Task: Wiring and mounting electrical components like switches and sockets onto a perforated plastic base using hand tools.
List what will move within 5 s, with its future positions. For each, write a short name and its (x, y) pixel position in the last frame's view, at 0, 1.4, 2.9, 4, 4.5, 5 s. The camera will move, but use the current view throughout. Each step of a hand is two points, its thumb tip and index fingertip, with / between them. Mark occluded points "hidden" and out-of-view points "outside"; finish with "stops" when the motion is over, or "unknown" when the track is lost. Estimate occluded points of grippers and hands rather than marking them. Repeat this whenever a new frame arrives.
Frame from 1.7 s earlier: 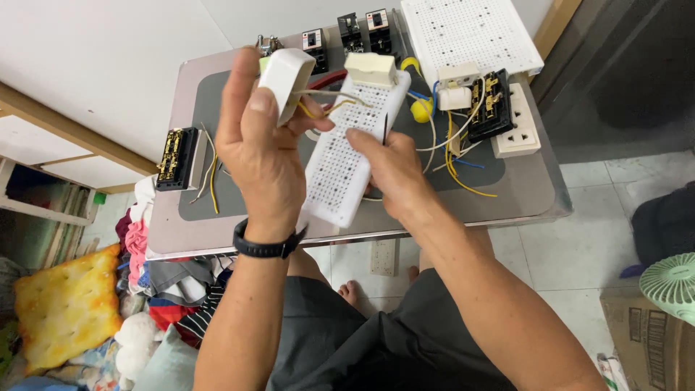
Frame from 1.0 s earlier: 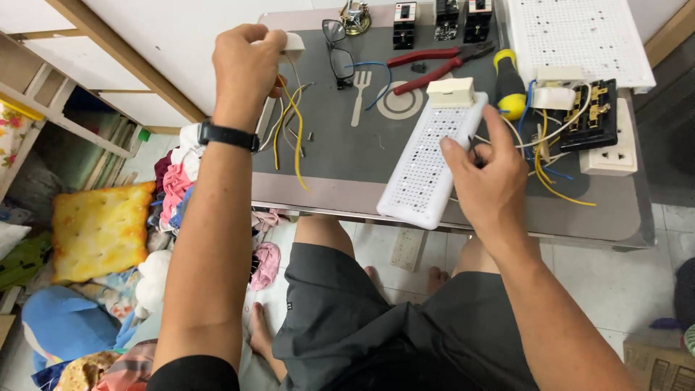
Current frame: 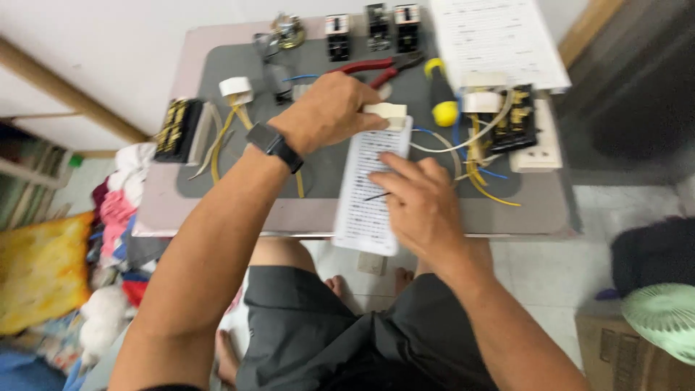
narrow white perforated base: (371, 182) (376, 190) (372, 205) stops
cream fuse holder with blue and white wires: (387, 122) (369, 120) (359, 134) (358, 133) (363, 131) (368, 133)
cream fuse cover: (387, 110) (237, 137) stops
small black screwdriver: (380, 197) (412, 108) hidden hidden hidden hidden
left hand: (384, 125)/(354, 115) (374, 134)/(368, 108) (376, 146)/(377, 132) (367, 144)/(364, 139) (370, 146)/(371, 127) (370, 147)/(364, 136)
right hand: (396, 186)/(370, 177) (389, 109)/(391, 111) (352, 101)/(364, 105) (367, 113)/(351, 103) (356, 107)/(351, 89) (353, 96)/(367, 98)

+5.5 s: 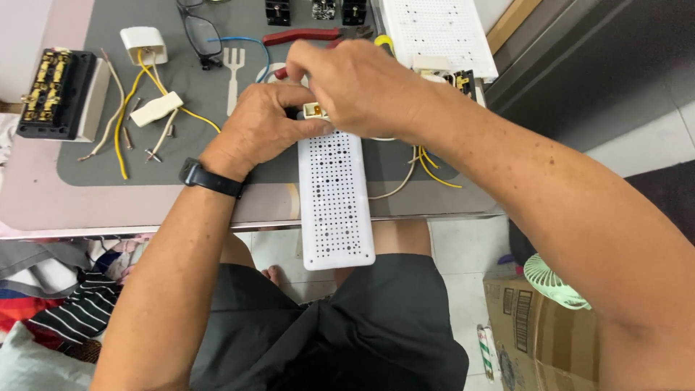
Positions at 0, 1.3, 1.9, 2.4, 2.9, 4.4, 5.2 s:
narrow white perforated base: (335, 190) (337, 192) (336, 189) (336, 192) (336, 191) (377, 155) (323, 150)
cream fuse holder with blue and white wires: (317, 111) (317, 111) (314, 111) (312, 111) (314, 111) hidden (291, 46)
left hand: (329, 128)/(318, 121) (329, 128)/(321, 122) (330, 128)/(314, 119) (333, 126)/(304, 126) (330, 130)/(322, 120) (251, 86)/(245, 82) (292, 50)/(294, 45)
right hand: (326, 88)/(301, 79) (312, 76)/(308, 63) (312, 98)/(305, 68) (317, 113)/(304, 75) (316, 81)/(303, 70) unknown

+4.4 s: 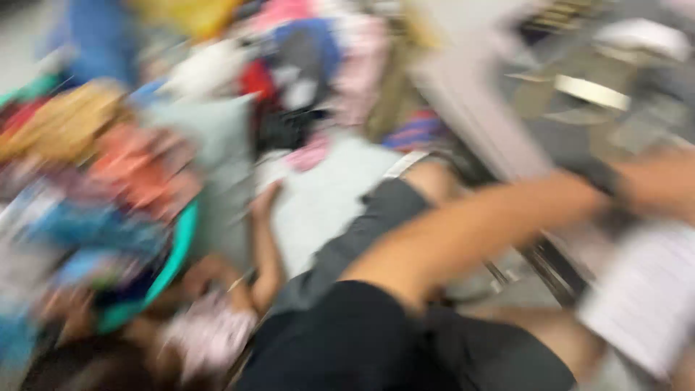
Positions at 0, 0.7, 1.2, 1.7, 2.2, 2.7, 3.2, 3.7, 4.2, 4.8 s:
narrow white perforated base: (646, 293) (658, 256) (688, 272) outside outside (677, 272) (677, 273) (675, 275) (694, 281) outside
cream fuse holder with blue and white wires: hidden outside outside outside outside outside outside outside outside (638, 91)
left hand: (614, 141)/(612, 132) outside outside outside unknown

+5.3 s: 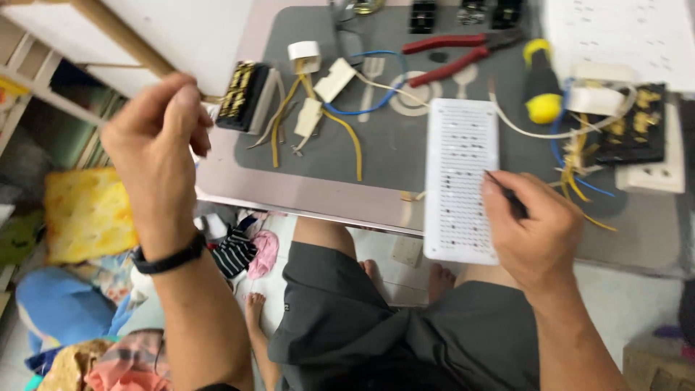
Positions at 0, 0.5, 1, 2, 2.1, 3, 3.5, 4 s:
narrow white perforated base: (463, 180) (445, 180) (450, 181) (457, 179) (458, 180) (470, 174) (462, 188) (462, 188)
cream fuse cover: (308, 117) (308, 117) (308, 117) (308, 117) (292, 113) hidden hidden hidden
small black screwdriver: (509, 197) (491, 202) (503, 192) (518, 194) (522, 194) hidden hidden hidden
left hand: (195, 95)/(212, 94) (251, 151)/(252, 143) (254, 142)/(259, 142) (293, 159)/(301, 144) (254, 158)/(264, 140) (126, 219)/(140, 227) (272, 199)/(269, 212) (227, 165)/(232, 168)
right hand: (491, 180)/(492, 176) (467, 187)/(465, 177) (481, 176)/(482, 168) (496, 177)/(487, 172) (497, 177)/(489, 171) (532, 197)/(520, 166) (558, 301)/(526, 284) (430, 363)/(425, 354)

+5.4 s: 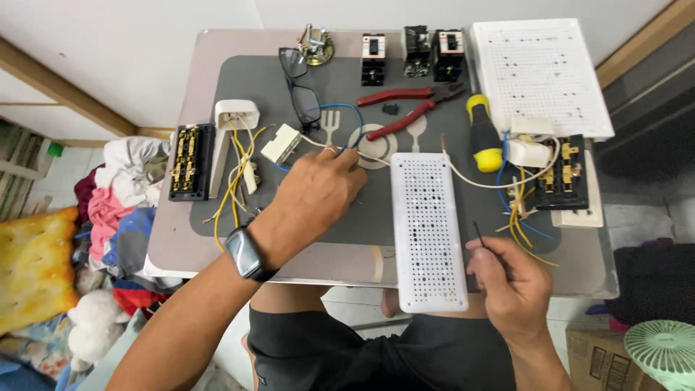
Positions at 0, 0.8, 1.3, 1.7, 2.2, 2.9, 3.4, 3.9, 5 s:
cream fuse holder with blue and white wires: (281, 143) (226, 68) (240, 47) (309, 143) (320, 194) (300, 195) (316, 199) (289, 158) (302, 139)
small black screwdriver: (482, 243) (493, 236) (496, 238) (496, 235) (483, 252) (478, 245) (489, 257) (359, 271) (434, 207)
left hand: (340, 176)/(341, 186) (229, 94)/(222, 66) (245, 78)/(225, 8) (306, 152)/(286, 106) (330, 204)/(326, 161) (315, 210)/(283, 164) (327, 215)/(304, 167) (307, 173)/(276, 128) (320, 144)/(294, 98)
right hand: (482, 252)/(471, 246) (492, 248)/(485, 236) (494, 249)/(486, 230) (497, 246)/(491, 225) (463, 249)/(467, 227) (458, 242)/(461, 230) (453, 235)/(464, 223) (361, 261)/(361, 254) (403, 213)/(391, 212)

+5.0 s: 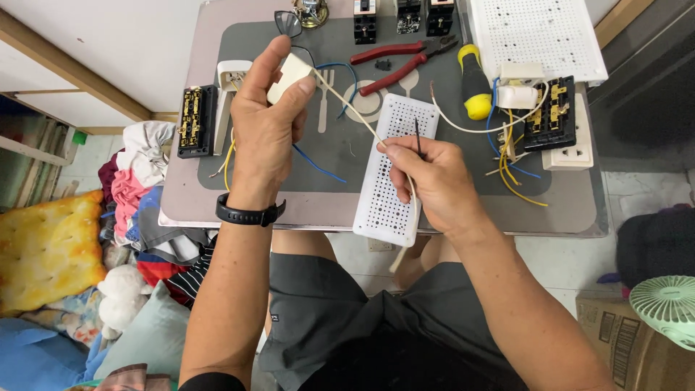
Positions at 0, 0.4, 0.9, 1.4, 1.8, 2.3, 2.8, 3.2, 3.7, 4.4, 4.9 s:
cream fuse holder with blue and white wires: (291, 79) (305, 67) (414, 109) (416, 111) (412, 111) (410, 113) (412, 107) (411, 98) (358, 79) (313, 127) (306, 128)
small black screwdriver: (419, 143) (424, 154) (485, 209) (442, 235) (488, 240) (464, 231) (459, 224) (477, 213) (492, 175) (446, 155) (437, 157)
left hand: (308, 82)/(282, 40) (325, 74)/(301, 27) (411, 121)/(437, 90) (416, 122)/(437, 97) (416, 123)/(433, 96) (415, 126)/(432, 98) (412, 121)/(425, 90) (410, 111)/(415, 83) (360, 85)/(354, 63) (310, 127)/(300, 94) (386, 165)/(392, 158)
right hand: (389, 149)/(379, 151) (404, 147)/(396, 150) (460, 199)/(454, 186) (429, 224)/(421, 214) (447, 235)/(445, 220) (433, 228)/(426, 238) (428, 223)/(424, 237) (445, 214)/(441, 223) (461, 165)/(447, 170) (417, 155)/(411, 159) (415, 157)/(409, 156)

